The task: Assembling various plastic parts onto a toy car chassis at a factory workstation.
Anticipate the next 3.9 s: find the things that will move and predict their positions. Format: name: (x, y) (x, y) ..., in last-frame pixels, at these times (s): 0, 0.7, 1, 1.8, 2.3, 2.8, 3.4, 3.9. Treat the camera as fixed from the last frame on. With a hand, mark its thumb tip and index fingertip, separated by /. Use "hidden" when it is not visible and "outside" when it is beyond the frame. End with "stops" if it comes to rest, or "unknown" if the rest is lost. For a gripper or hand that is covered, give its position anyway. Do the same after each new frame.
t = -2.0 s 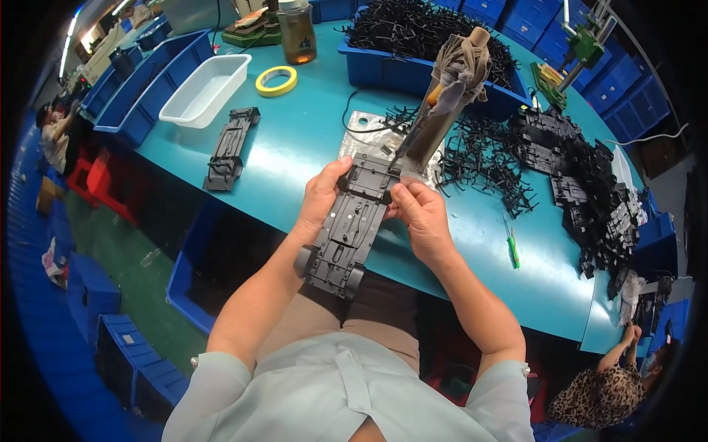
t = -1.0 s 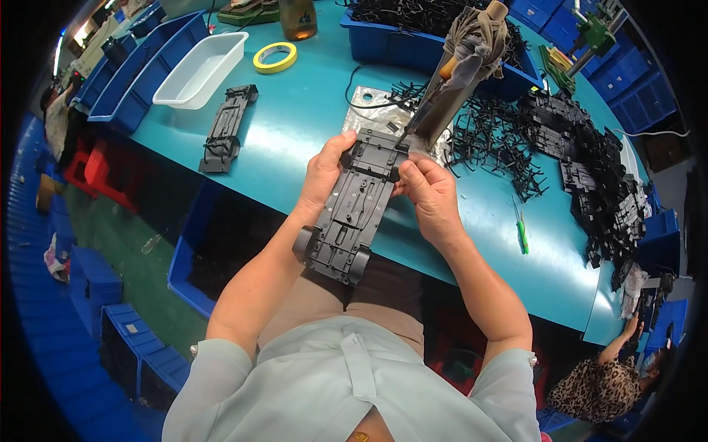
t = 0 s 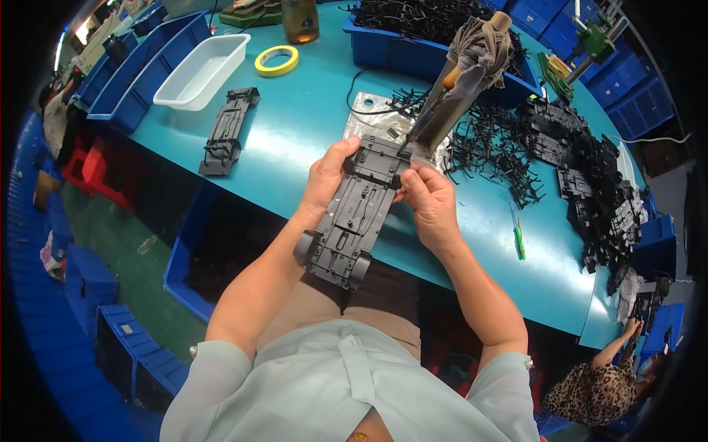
black toy car chassis: (356, 211) (359, 211) (360, 214) (363, 212) (362, 211) (346, 237) (337, 283) (292, 238)
left hand: (351, 138)/(379, 149) (351, 138)/(371, 150) (351, 139)/(368, 154) (354, 134)/(367, 151) (353, 133)/(367, 151) (329, 181)/(337, 187) (326, 232)/(326, 245) (280, 175)/(280, 190)
right hand: (406, 172)/(395, 173) (413, 168)/(399, 176) (411, 168)/(396, 175) (415, 167)/(398, 171) (415, 166)/(402, 179) (380, 208)/(368, 192) (363, 232)/(363, 242) (354, 228)/(340, 225)

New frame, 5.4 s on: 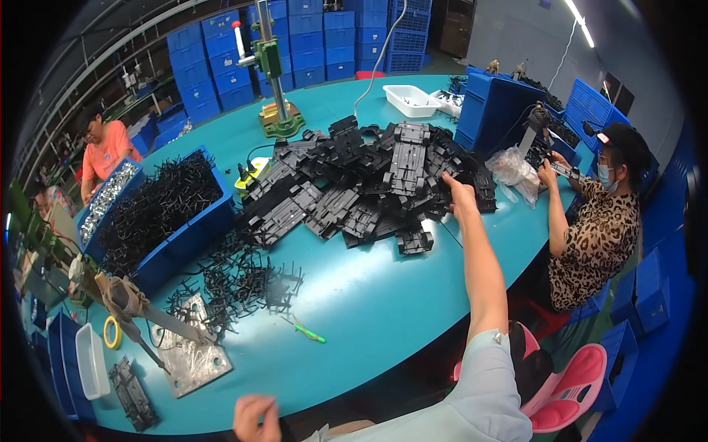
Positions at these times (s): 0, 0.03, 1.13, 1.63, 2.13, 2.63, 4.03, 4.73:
pile of black chassis: (365, 182) (363, 182) (363, 197) (332, 244) stops
black toy car chassis: hidden hidden hidden hidden hidden (449, 165) (413, 158) (393, 200)
left hand: (273, 409)/(270, 402) (282, 398)/(278, 389) (340, 283)/(334, 263) (313, 336)/(303, 322) (331, 370)/(316, 348) (347, 400)/(337, 364) (350, 397)/(340, 361) (345, 394)/(337, 360)
right hand: (443, 175)/(447, 185) (441, 175)/(445, 184) (439, 208)/(439, 203) (406, 255)/(403, 247) (432, 241)/(435, 252) (462, 203)/(488, 164) (441, 163)/(437, 153) (399, 178)/(407, 155)

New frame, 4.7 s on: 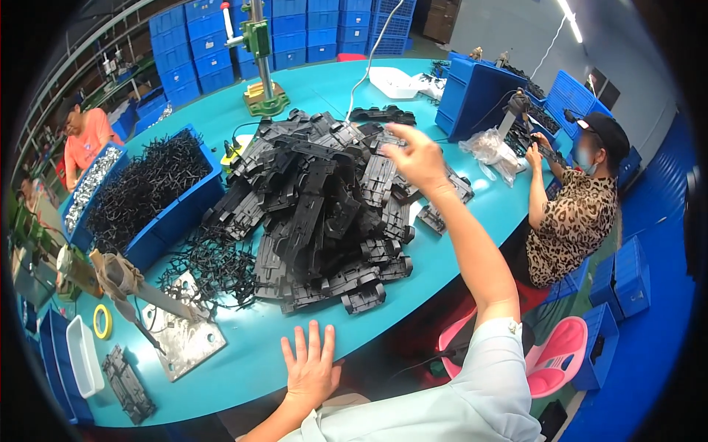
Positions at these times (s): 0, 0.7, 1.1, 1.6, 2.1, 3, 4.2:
bunch of black chassis: (445, 199) (445, 199) (435, 197) (434, 196) (451, 174) (326, 150) hidden
right hand: (387, 152)/(394, 130) (432, 180)/(455, 166) (436, 177)/(450, 172) (443, 176)/(453, 177) (465, 148)/(476, 149) (372, 123)/(377, 138) (433, 214)/(425, 216)

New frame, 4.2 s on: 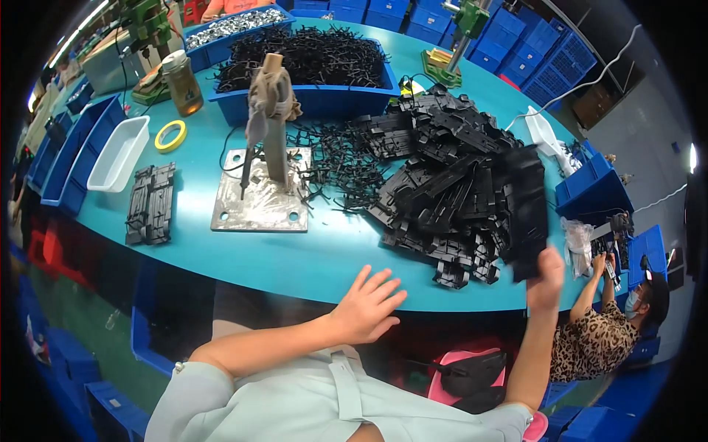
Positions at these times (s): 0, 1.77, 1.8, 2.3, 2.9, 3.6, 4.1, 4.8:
black toy car chassis: (527, 212) (226, 274) (226, 274) (226, 273) (226, 276) (230, 276) (226, 273) (225, 269)
clump of small black plastic parts: hidden (295, 57) (294, 57) (302, 16) (309, 5) outside (403, 51) (355, 156)
left hand: (388, 319)/(401, 290) (235, 287)/(237, 272) (235, 287)/(237, 272) (236, 288)/(239, 275) (235, 286)/(239, 275) (239, 290)/(243, 280) (234, 282)/(239, 289) (235, 285)/(241, 283)
right hand: (542, 247)/(534, 245) (297, 70)/(282, 41) (299, 67)/(285, 40) (331, 29)/(326, 9) (334, 13)/outside outside (413, 63)/(431, 39) (400, 118)/(397, 99)

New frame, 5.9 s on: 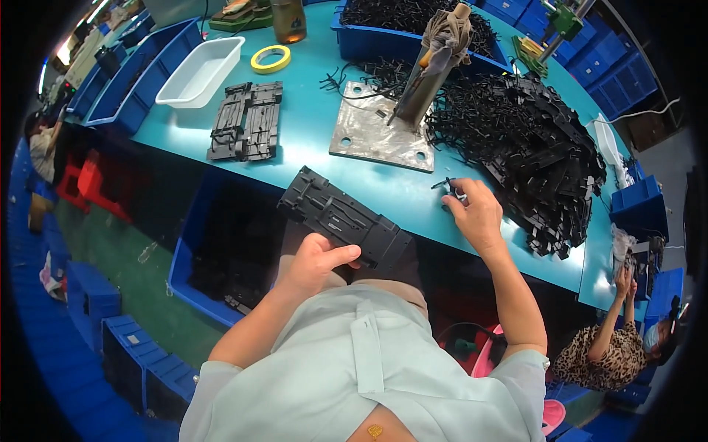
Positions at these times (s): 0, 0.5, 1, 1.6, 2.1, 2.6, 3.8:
black toy car chassis: (345, 219) (351, 219) (353, 216) (334, 217) (331, 217) (334, 222) (366, 219)
small black plastic part: (447, 186) (389, 234) (350, 259) (340, 256) (346, 257) (344, 264) (348, 253)
left hand: (355, 251)/(363, 242) (339, 242)/(344, 239) (334, 245)/(346, 237) (328, 248)/(331, 243) (324, 253)/(324, 248) (326, 257)/(325, 253) (341, 258)/(334, 258)
right hand: (450, 199)/(457, 187) (418, 237)/(405, 229) (380, 264)/(363, 257) (358, 265)/(352, 252) (353, 256)/(355, 258) (352, 259)/(360, 264) (359, 247)/(364, 252)

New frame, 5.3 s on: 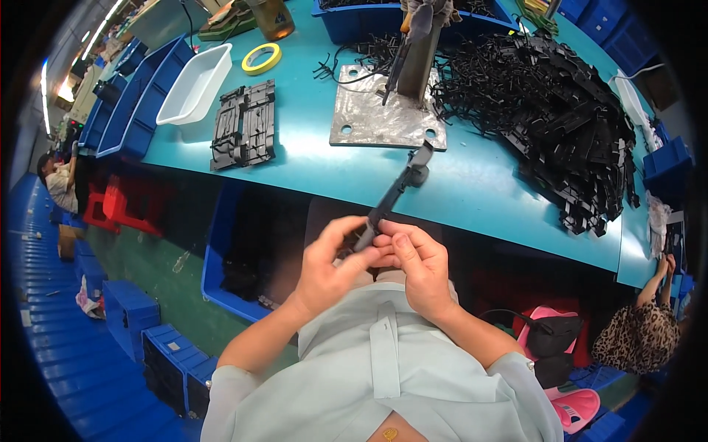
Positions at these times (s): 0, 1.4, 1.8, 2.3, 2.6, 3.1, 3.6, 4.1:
black toy car chassis: (393, 199) (413, 146) (409, 125) (408, 119) stops
left hand: (371, 254)/(366, 222) (356, 129)/(379, 145) (357, 107)/(378, 123) (355, 96)/(376, 111) stops
right hand: (398, 235)/(383, 228) (409, 165)/(393, 158) (404, 141)/(394, 135) (401, 136)/(391, 129) (399, 135)/(391, 129) stops

